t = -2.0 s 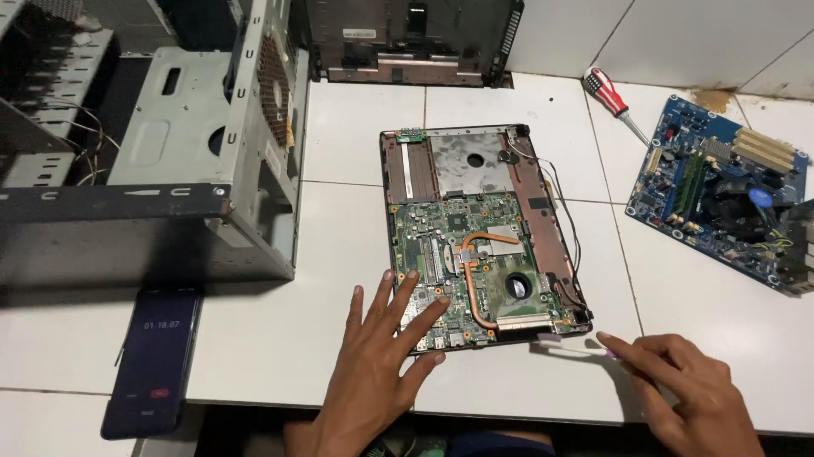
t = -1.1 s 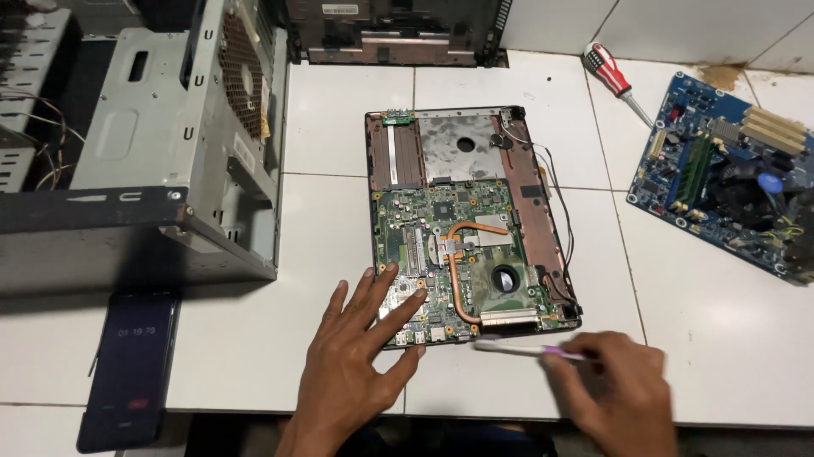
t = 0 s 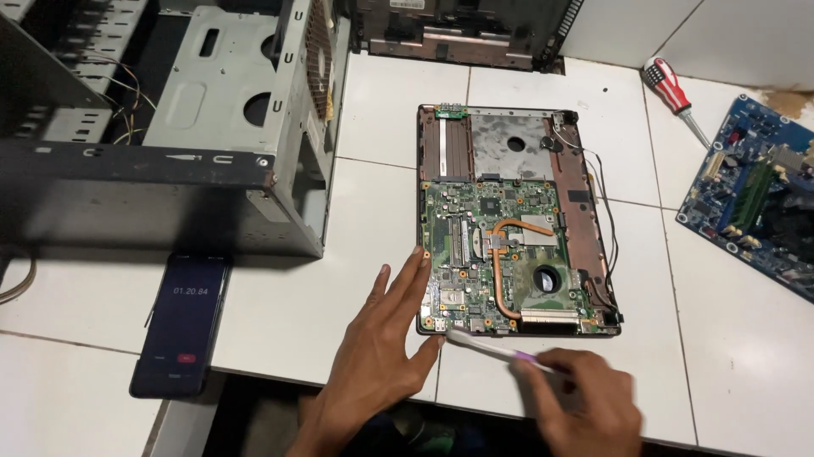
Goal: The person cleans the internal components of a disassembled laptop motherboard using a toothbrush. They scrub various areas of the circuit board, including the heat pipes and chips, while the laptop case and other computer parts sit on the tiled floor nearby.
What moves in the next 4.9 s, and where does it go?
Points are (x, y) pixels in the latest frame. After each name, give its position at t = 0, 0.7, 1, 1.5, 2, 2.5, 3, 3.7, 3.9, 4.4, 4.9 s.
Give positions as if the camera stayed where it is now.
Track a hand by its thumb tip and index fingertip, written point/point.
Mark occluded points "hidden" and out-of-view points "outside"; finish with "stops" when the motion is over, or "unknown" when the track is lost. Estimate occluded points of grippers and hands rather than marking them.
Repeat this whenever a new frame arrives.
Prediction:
white and purple toothbrush: (509, 354) (465, 336) (448, 331) (444, 331) (474, 339) (510, 296) (586, 342) (564, 360) (558, 365) (580, 375) (610, 353)
left hand: (437, 338)/(428, 260) (437, 335)/(432, 263) (434, 335)/(430, 262) (432, 336)/(420, 247) (434, 337)/(422, 253) (432, 336)/(417, 255) (426, 327)/(431, 262) (530, 321)/(543, 292) (528, 322)/(540, 290) (525, 319)/(538, 288) (502, 327)/(539, 290)
right hand: (516, 362)/(535, 361) (482, 407)/(478, 336) (461, 384)/(459, 338) (456, 383)/(460, 329) (496, 380)/(490, 338) (551, 328)/(529, 299) (628, 360)/(612, 349) (559, 411)/(567, 379) (563, 420)/(569, 384) (591, 421)/(596, 386) (652, 387)/(634, 359)

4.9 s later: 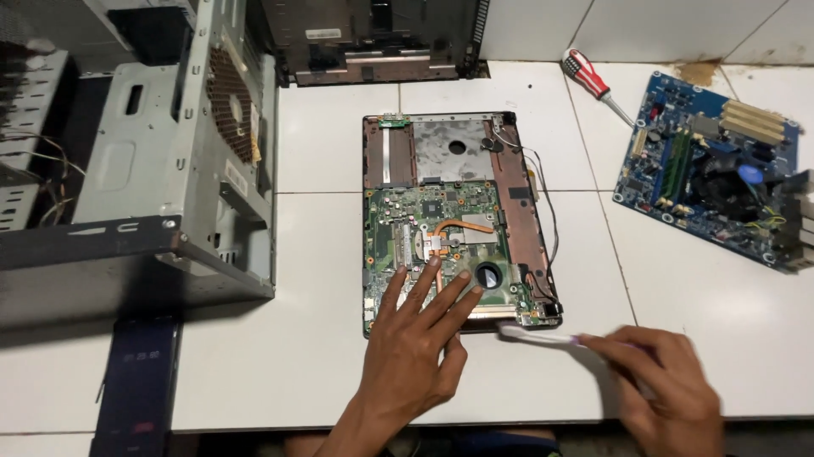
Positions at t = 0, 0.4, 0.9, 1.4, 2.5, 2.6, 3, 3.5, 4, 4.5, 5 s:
white and purple toothbrush: (563, 339) (561, 338) (532, 339) (562, 338) (508, 330) (490, 327) (477, 312) (468, 334) (506, 263) (568, 315) (591, 340)
left hand: (455, 334)/(482, 291) (454, 334)/(483, 291) (454, 332)/(483, 293) (454, 332)/(483, 291) (464, 324)/(441, 260) (463, 325)/(440, 259) (463, 324)/(436, 257) (461, 328)/(434, 259) (462, 329)/(433, 259) (463, 323)/(446, 263) (465, 323)/(460, 272)
right hand: (606, 365)/(586, 341) (602, 360)/(582, 341) (577, 366)/(548, 340) (595, 366)/(583, 339) (554, 362)/(523, 336) (532, 359)/(509, 326) (497, 374)/(486, 317) (486, 399)/(480, 334) (555, 293)/(526, 266) (616, 349)/(585, 314) (631, 371)/(608, 343)

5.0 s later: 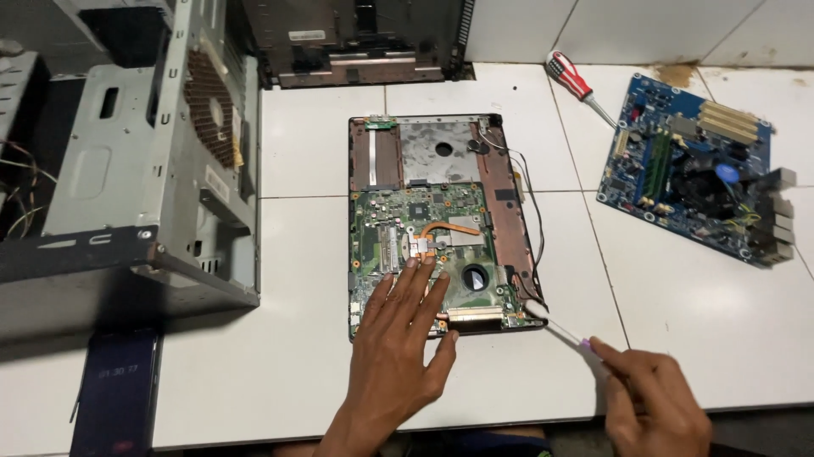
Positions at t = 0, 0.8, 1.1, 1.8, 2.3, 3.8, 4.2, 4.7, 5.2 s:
white and purple toothbrush: (577, 340) (603, 343) (584, 341) (566, 341) (557, 346) (541, 347) (542, 350) (532, 339) (509, 350)
left hand: (453, 327)/(447, 276) (453, 327)/(451, 280) (453, 328)/(451, 282) (453, 329)/(451, 283) (453, 329)/(451, 282) (435, 341)/(471, 306) (436, 340)/(472, 306) (436, 340)/(472, 305) (420, 337)/(443, 289)
right hand: (617, 370)/(594, 342) (649, 367)/(616, 347) (625, 365)/(605, 346) (600, 361)/(583, 342) (582, 363)/(573, 346) (582, 368)/(559, 352) (574, 368)/(559, 352) (572, 358)/(553, 337) (539, 365)/(522, 349)

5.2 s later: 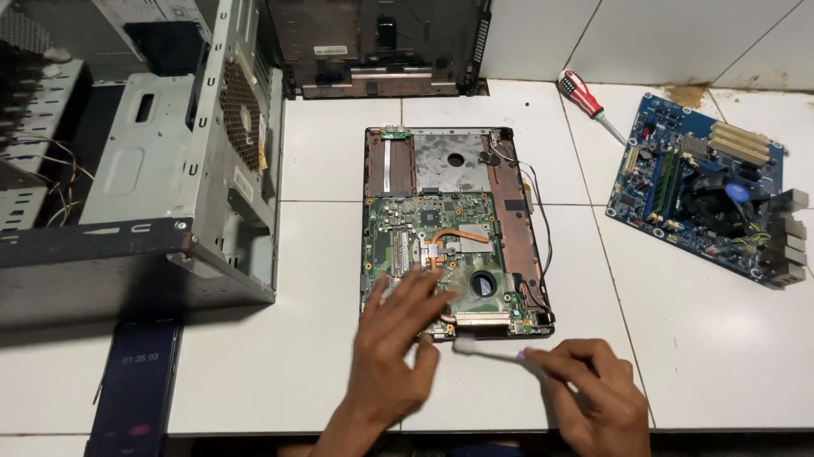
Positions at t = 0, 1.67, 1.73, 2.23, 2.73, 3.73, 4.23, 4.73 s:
white and purple toothbrush: (514, 354) (440, 346) (427, 350) (397, 353) (404, 351) (418, 348) (415, 361) (461, 353)
left hand: (428, 337)/(451, 290) (366, 338)/(378, 300) (366, 338)/(378, 300) (367, 337)/(377, 293) stops
right hand: (544, 371)/(527, 353) (469, 376)/(450, 352) (451, 385)/(441, 354) (396, 400)/(406, 364) unknown

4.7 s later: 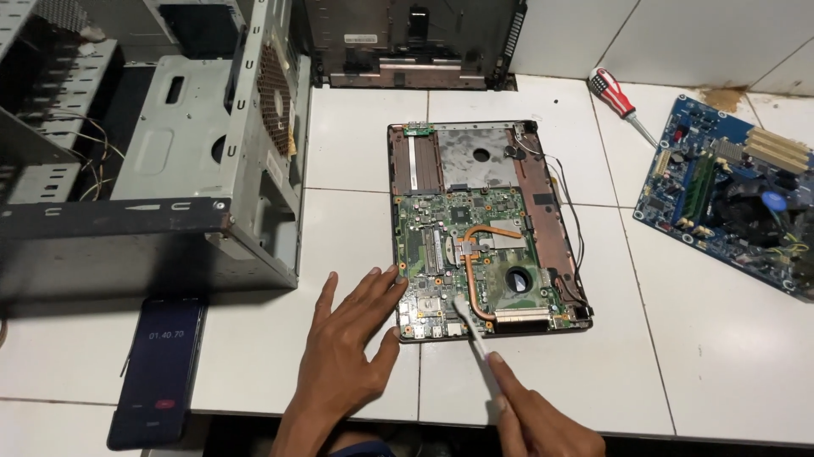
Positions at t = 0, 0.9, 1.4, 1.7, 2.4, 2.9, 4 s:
white and purple toothbrush: (483, 352) (496, 312) (465, 310) (488, 337) (507, 369) (560, 361) (616, 378)
open laptop base with green motherboard: (485, 230) (485, 230) (485, 230) (485, 230) (485, 230) (509, 277) (506, 254)
left hand: (391, 331)/(406, 283) (392, 332)/(407, 283) (394, 328)/(406, 281) (393, 326)/(406, 281) (393, 329)/(408, 283) (501, 388)/(507, 366) (436, 338)/(424, 285)
right hand: (497, 408)/(483, 364) (531, 346)/(509, 313) (503, 337)/(480, 309) (513, 377)/(496, 342) (531, 417)/(526, 367) (521, 409)/(564, 367) (625, 432)/(634, 376)

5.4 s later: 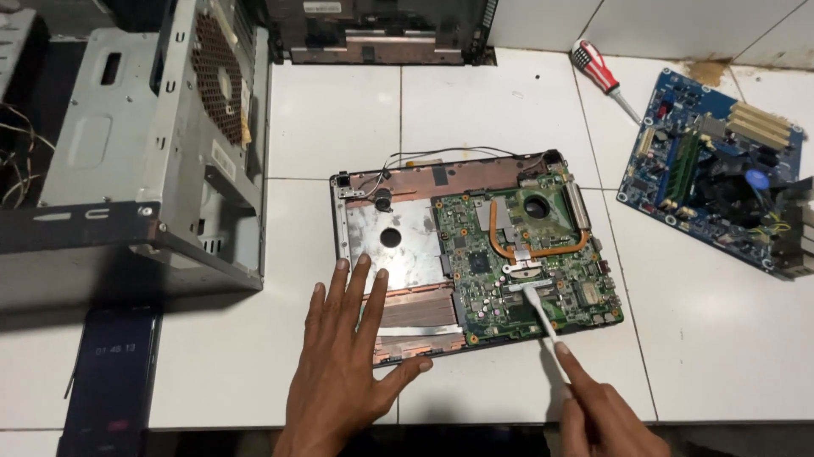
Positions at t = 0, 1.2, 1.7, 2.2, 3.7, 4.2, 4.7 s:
white and purple toothbrush: (555, 339) (522, 353) (503, 331) (496, 350) (601, 361) (610, 353) (592, 330)
right hand: (568, 396)/(549, 347) (541, 406)/(531, 352) (528, 382)/(511, 339) (514, 406)/(499, 354) (612, 396)/(600, 346) (621, 407)/(607, 347) (612, 403)/(600, 384)

